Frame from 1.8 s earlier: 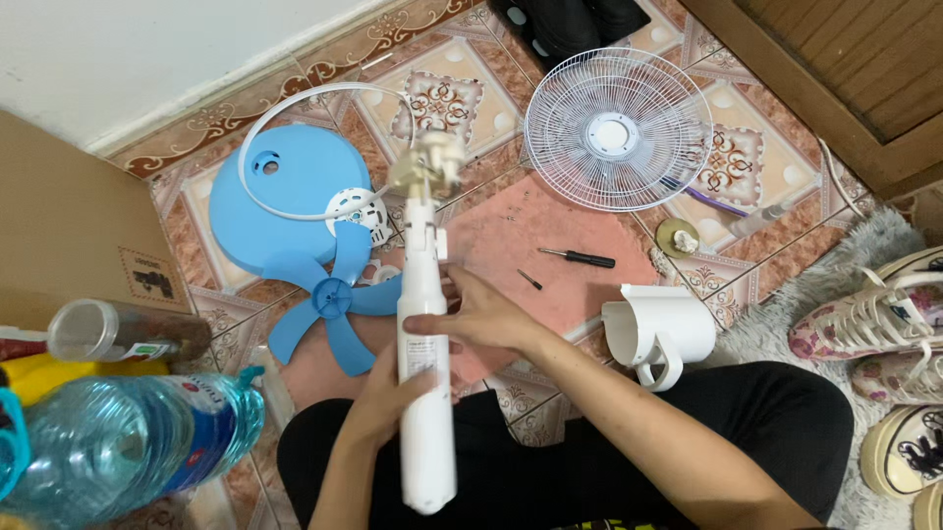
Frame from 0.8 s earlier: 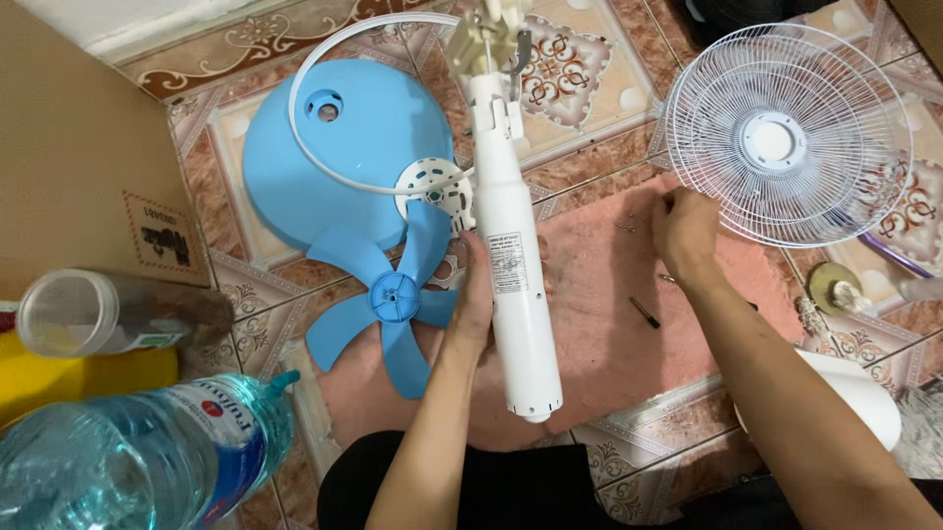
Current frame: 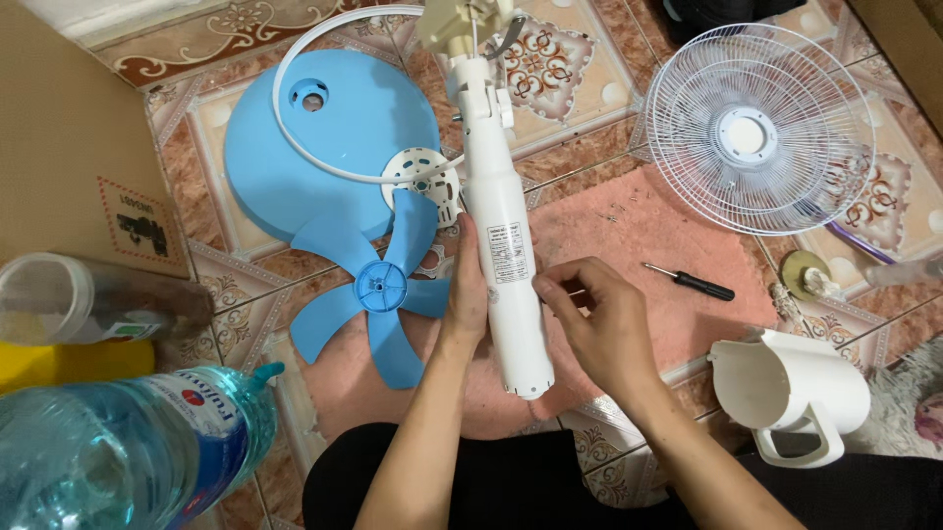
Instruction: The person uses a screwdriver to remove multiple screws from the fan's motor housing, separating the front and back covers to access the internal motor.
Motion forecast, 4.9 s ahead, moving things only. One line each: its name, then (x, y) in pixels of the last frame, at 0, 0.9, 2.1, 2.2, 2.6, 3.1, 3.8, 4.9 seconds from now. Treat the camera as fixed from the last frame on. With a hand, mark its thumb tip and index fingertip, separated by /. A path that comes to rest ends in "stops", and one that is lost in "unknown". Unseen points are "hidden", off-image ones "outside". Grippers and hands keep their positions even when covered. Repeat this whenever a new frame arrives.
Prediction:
white fan column with motor: (495, 194) (500, 201) (499, 198) (503, 198) (505, 201) (473, 198) (427, 186) (474, 184)
left hand: (478, 223)/(523, 223) (467, 226)/(544, 249) (474, 230)/(505, 223) (479, 230)/(506, 224) (487, 235)/(502, 221) (456, 222)/(470, 206) (405, 211)/(436, 191) (462, 218)/(486, 207)
right hand: (543, 291)/(544, 288) (595, 269)/(592, 268) (620, 261)/(616, 265) (589, 292)/(576, 296) (549, 308)/(552, 297) (585, 348)/(583, 341) (600, 364)/(607, 343) (590, 354)/(600, 351)

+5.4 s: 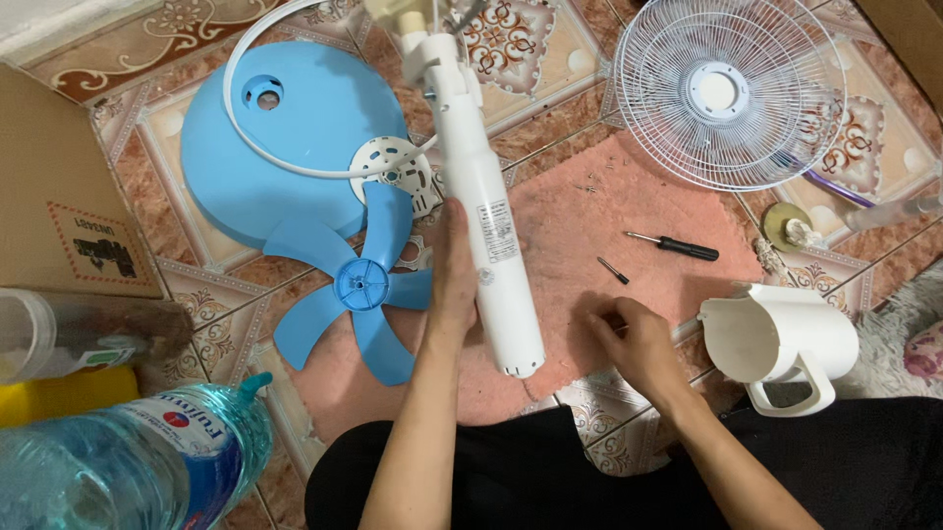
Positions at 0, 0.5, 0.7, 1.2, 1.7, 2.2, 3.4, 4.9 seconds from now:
white fan column with motor: (473, 177) (510, 186) (511, 184) (522, 186) (520, 187) (511, 193) (513, 187) (523, 198)
small screwdriver bit: (613, 269) hidden hidden hidden hidden (614, 269) (542, 283) (559, 283)
left hand: (458, 205)/(492, 197) (499, 209)/(488, 180) (508, 209)/(490, 177) (522, 224)/(500, 188) (515, 210)/(501, 186) (496, 216)/(531, 213) (500, 218)/(492, 194) (515, 216)/(501, 201)
right hand: (590, 328)/(596, 324) (547, 295)/(548, 289) (546, 293)/(550, 290) (553, 296)/(563, 301) (565, 297)/(557, 283) (619, 290)/(629, 277) (562, 288)/(572, 291) (583, 290)/(577, 286)

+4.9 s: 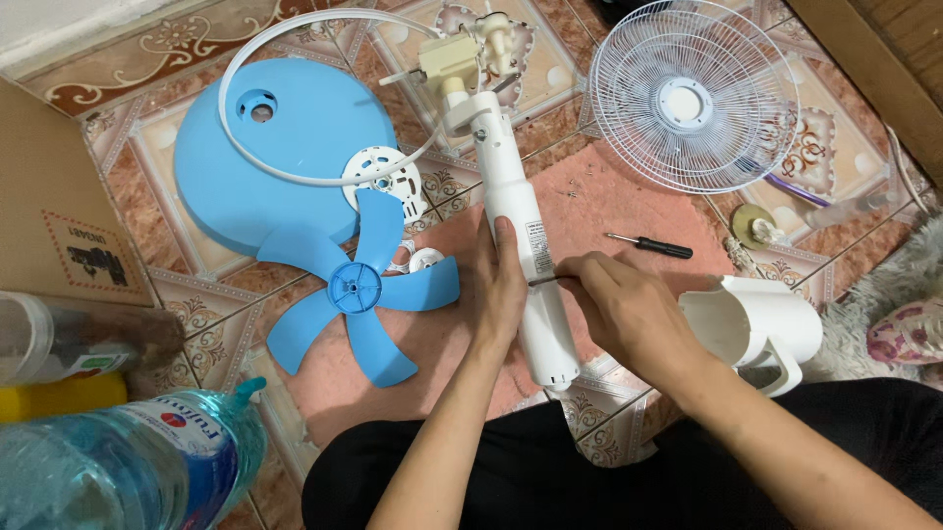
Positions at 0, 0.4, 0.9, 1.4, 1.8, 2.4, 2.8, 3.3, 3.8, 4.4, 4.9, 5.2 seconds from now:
white fan column with motor: (508, 200) (518, 204) (512, 204) (521, 199) (520, 200) (519, 202) (516, 204) (523, 206) (526, 207) (526, 199) (529, 211) (525, 208)
left hand: (502, 216)/(488, 205) (512, 223)/(492, 208) (504, 220)/(487, 205) (545, 224)/(496, 204) (543, 226)/(495, 207) (537, 227)/(493, 210) (543, 221)/(496, 208) (543, 230)/(499, 208) (548, 231)/(501, 211) (553, 237)/(508, 204) (552, 241)/(509, 210) (549, 243)/(502, 209)
right hand: (568, 283)/(562, 279) (562, 281)/(584, 301) (575, 289)/(567, 283) (571, 290)/(558, 291) (566, 289)/(558, 287) (554, 307)/(553, 251) (561, 288)/(562, 282) (561, 289)/(578, 296) (568, 297)/(576, 303) (560, 295)/(570, 294) (567, 306)/(574, 312) (559, 282)/(575, 335)

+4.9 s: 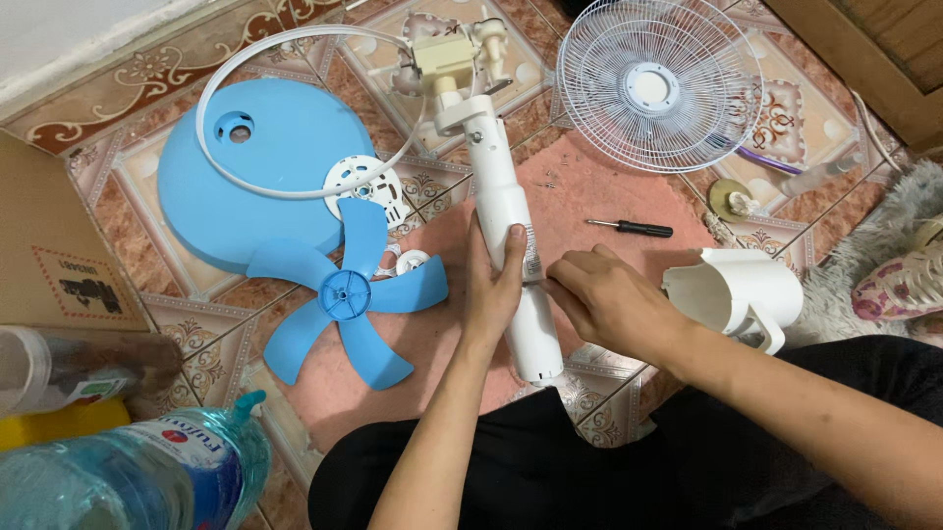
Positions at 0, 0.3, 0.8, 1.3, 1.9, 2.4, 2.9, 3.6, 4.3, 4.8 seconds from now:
small screwdriver bit: (535, 281) (529, 285) (527, 279) (536, 284) (535, 288) (532, 288) (540, 292) (571, 290) (561, 283) (556, 279)
left hand: (525, 229)/(483, 204) (522, 231)/(476, 204) (519, 227)/(477, 204) (528, 229)/(479, 196) (532, 236)/(485, 201) (530, 235)/(484, 201) (540, 240)/(491, 203) (498, 233)/(537, 238) (511, 237)/(523, 222) (499, 235)/(522, 232)
right hand: (546, 291)/(554, 296) (538, 269)/(558, 319) (539, 288)/(552, 289) (546, 267)/(552, 311) (538, 290)/(552, 306) (543, 288)/(567, 314) (552, 286)/(562, 324) (596, 301)/(584, 300) (552, 290)/(581, 299) (560, 285)/(553, 284)

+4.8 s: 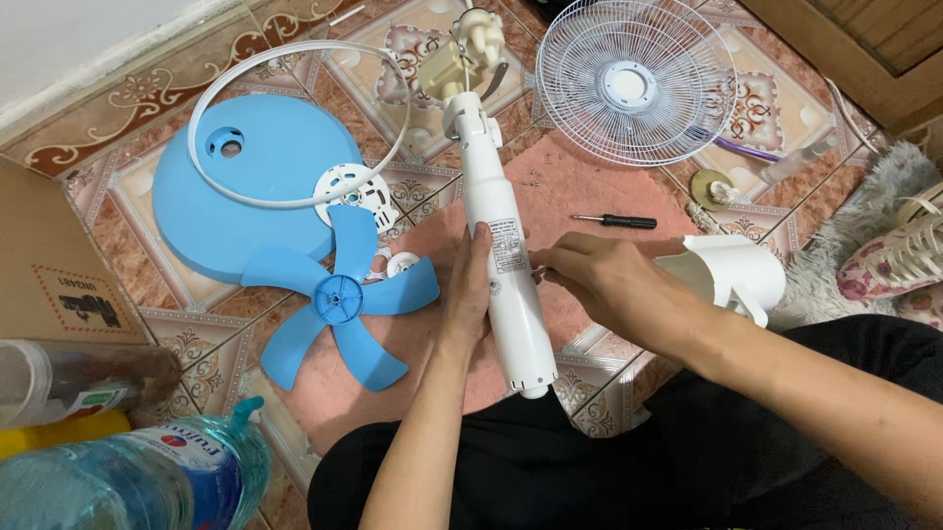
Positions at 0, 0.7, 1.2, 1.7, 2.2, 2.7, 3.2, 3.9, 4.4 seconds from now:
left hand: (483, 231)/(507, 228) (496, 226)/(489, 209) (476, 230)/(487, 220) (488, 232)/(479, 206) (471, 231)/(493, 223) (488, 232)/(480, 206) (486, 233)/(474, 205) (498, 238)/(475, 210) (504, 243)/(477, 210)
right hand: (542, 275)/(536, 275) (533, 270)/(574, 283) (539, 289)/(529, 268) (536, 266)/(574, 290) (544, 281)/(530, 265) (541, 271)/(573, 296) (548, 277)/(570, 283) (553, 285)/(560, 282) (546, 278)/(569, 291)

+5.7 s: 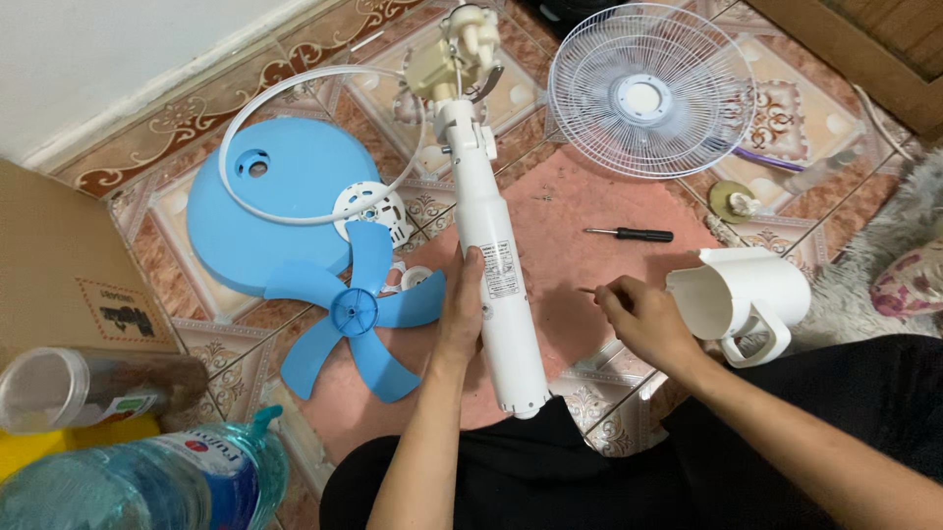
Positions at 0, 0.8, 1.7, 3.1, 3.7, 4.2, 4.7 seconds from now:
white fan column with motor: (482, 215) (476, 224) (493, 211) (522, 302) (525, 288) (530, 310) (529, 309)
small screwdriver bit: (588, 290) (576, 318) hidden (590, 317) stops
left hand: (491, 254)/(487, 225) (456, 257)/(517, 264) (489, 267)/(468, 231) (562, 321)/(517, 293) (550, 290)/(534, 274) (558, 292)/(541, 282) (551, 300)/(539, 288)
right hand: (603, 299)/(603, 308) (582, 334)/(586, 326) (535, 344)/(543, 282) (596, 248)/(596, 240) (555, 207)/(560, 197) (563, 276)/(560, 269) (544, 280)/(541, 275)

